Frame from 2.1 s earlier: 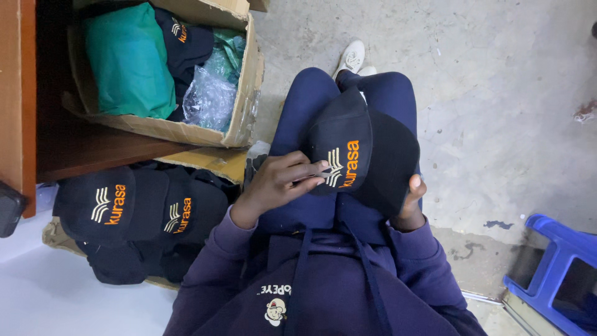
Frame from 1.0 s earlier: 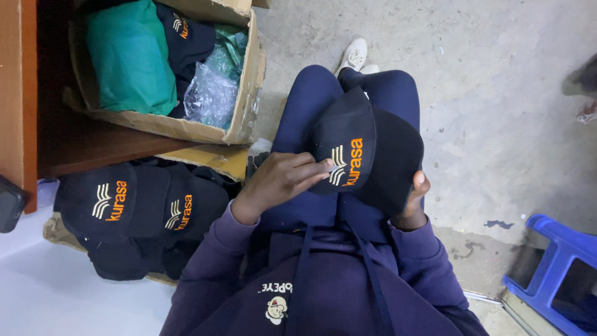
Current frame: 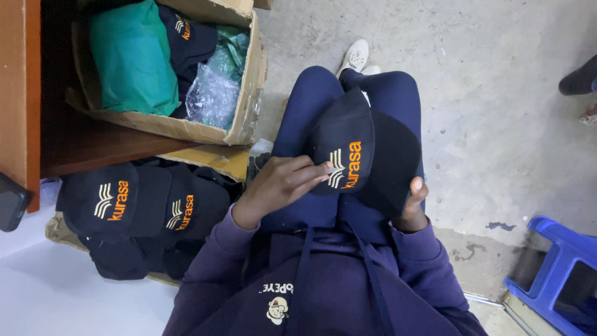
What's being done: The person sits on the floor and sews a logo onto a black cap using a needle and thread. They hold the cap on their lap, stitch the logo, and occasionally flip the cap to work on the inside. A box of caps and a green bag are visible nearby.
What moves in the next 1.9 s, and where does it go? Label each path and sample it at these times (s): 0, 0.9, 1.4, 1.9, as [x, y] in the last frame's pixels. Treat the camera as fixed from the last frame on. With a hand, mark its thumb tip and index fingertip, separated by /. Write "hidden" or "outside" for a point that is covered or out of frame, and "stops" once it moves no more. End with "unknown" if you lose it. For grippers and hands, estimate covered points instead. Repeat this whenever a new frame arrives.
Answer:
small pink-handled metal thread snips: [326, 174] [315, 180] stops
left hand: [325, 182]/[329, 180] [325, 189]/[317, 183] [324, 189]/[324, 184] [325, 190]/[317, 187]
right hand: [417, 192]/[389, 158] [409, 192]/[371, 156] [413, 191]/[376, 152] [413, 193]/[379, 162]

